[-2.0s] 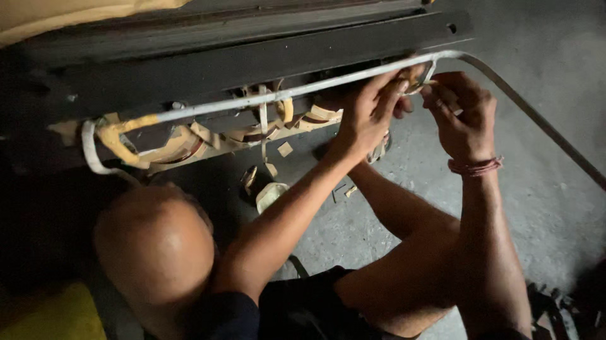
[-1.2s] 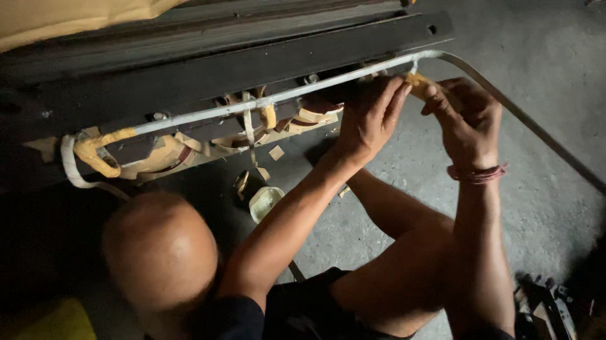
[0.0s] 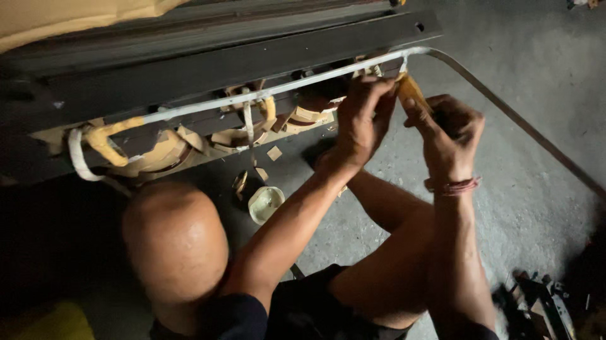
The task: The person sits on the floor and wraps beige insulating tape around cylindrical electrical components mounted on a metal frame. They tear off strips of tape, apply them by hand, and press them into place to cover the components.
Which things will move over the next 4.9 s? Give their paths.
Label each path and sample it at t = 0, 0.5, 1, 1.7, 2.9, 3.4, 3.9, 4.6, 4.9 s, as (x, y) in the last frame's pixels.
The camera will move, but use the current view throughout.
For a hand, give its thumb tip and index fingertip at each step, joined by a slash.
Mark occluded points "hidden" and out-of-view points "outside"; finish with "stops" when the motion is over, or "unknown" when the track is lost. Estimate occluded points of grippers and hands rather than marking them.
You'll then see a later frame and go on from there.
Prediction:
short beige tape strip: (410, 93) (391, 71) (418, 72) (411, 75) hidden hidden hidden (410, 53) (414, 55)
left hand: (394, 93)/(392, 82) (389, 81)/(391, 84) (393, 86)/(396, 78) (396, 96)/(398, 71) unknown
right hand: (411, 101)/(412, 104) (411, 84)/(415, 77) (424, 75)/(415, 72) (411, 88)/(419, 72) unknown

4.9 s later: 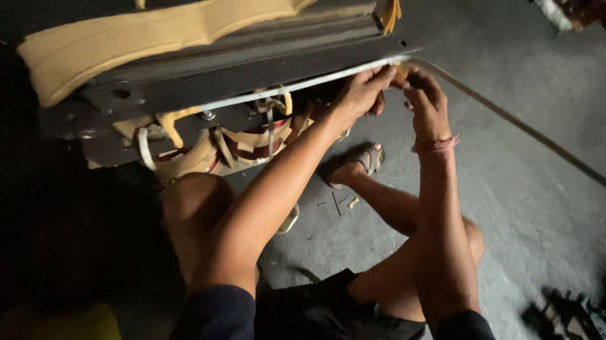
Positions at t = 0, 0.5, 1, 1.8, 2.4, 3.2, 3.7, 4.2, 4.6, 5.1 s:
short beige tape strip: (401, 72) (396, 74) (394, 70) (396, 72) (392, 74) (387, 75) stops
wide beige insulating paper sheet: hidden hidden hidden hidden hidden hidden hidden (130, 68) (212, 31) outside
left hand: (394, 67)/(401, 74) (386, 80)/(397, 44) (397, 68)/(407, 64) (397, 79)/(402, 86) (374, 85)/(376, 72) (271, 93)/(270, 66) unknown
right hand: (411, 89)/(406, 73) (400, 67)/(402, 63) (417, 70)/(415, 69) (402, 75)/(397, 69) (390, 84)/(387, 83) (276, 192)/(277, 180) (287, 217)/(291, 204) (269, 215)/(269, 198) (254, 15)/outside outside

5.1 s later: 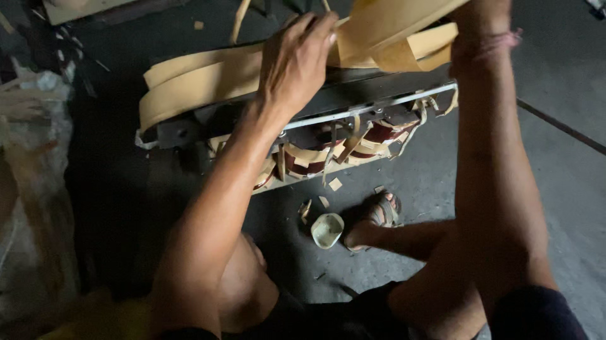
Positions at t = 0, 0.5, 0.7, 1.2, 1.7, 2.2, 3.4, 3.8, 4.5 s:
wide beige insulating paper sheet: (398, 24) (395, 97) (393, 136) (325, 147) (423, 220) (324, 207) (359, 191) (383, 208) (358, 222)
left hand: (333, 37)/(333, 17) (339, 41)/(336, 28) (382, 106)/(374, 83) (323, 245)/(333, 244) (280, 232)/(287, 224) (270, 165)/(272, 147) (360, 211)/(353, 214) (369, 237)/(353, 236) (366, 219)/(345, 226)

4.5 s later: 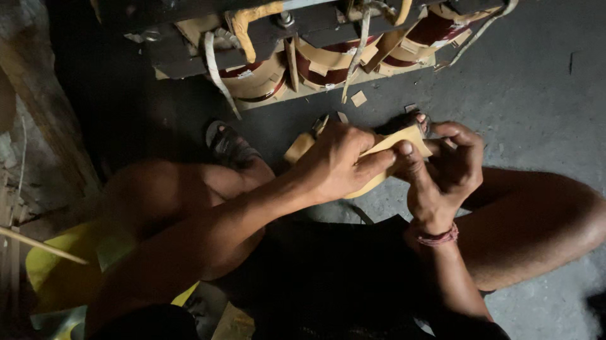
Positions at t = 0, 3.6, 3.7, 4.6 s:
wide beige insulating paper sheet: (383, 161) hidden outside hidden
long narrow beige tape strip: hidden (445, 143) (468, 129) (418, 126)
right hand: (407, 149)/(441, 133) (423, 147)/(442, 117) (453, 134)/(474, 106) (449, 103)/(487, 85)

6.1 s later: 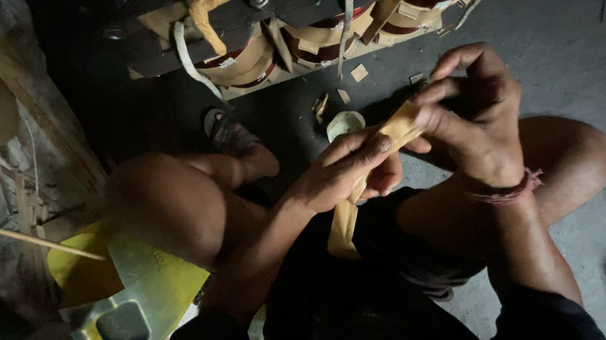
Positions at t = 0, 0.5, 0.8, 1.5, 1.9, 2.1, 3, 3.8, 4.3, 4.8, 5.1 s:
long narrow beige tape strip: (371, 161) (376, 161) (376, 161) (379, 157) (383, 154) (369, 137) (381, 144) (390, 130) (400, 125) (421, 137) (374, 117)
left hand: (384, 138)/(421, 152) (386, 140)/(407, 144) (381, 141)/(408, 148) (379, 139)/(406, 149) (382, 144)/(408, 149) (362, 130)/(393, 137) (374, 132)/(407, 135) (375, 150)/(389, 153) (373, 156)/(385, 161) (343, 164)/(347, 142) (362, 150)/(347, 147)
right hand: (413, 104)/(444, 77) (415, 98)/(466, 79) (422, 93)/(466, 74) (391, 111)/(434, 80) (421, 87)/(469, 56) (458, 82)/(478, 64) (411, 70)/(461, 28) (466, 54)/(460, 31) unknown

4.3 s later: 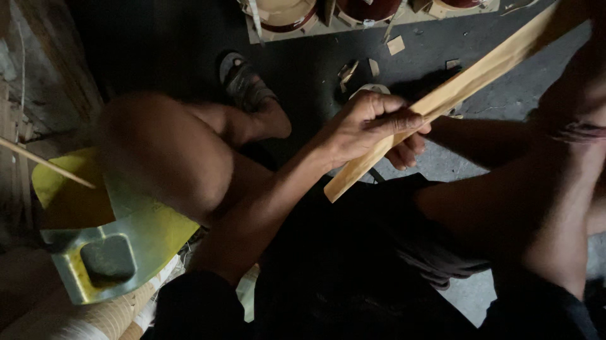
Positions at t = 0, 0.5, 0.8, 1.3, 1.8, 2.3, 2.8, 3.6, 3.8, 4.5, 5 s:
long narrow beige tape strip: (454, 92) (484, 104) (435, 74) outside (320, 44) (346, 70) (367, 102) outside (354, 70) (382, 21) (373, 11)
left hand: (416, 121)/(424, 131) (371, 129)/(381, 107) (411, 109)/(392, 105) (332, 9)/outside (334, 8)/outside outside (418, 6)/(440, 6) outside outside outside outside

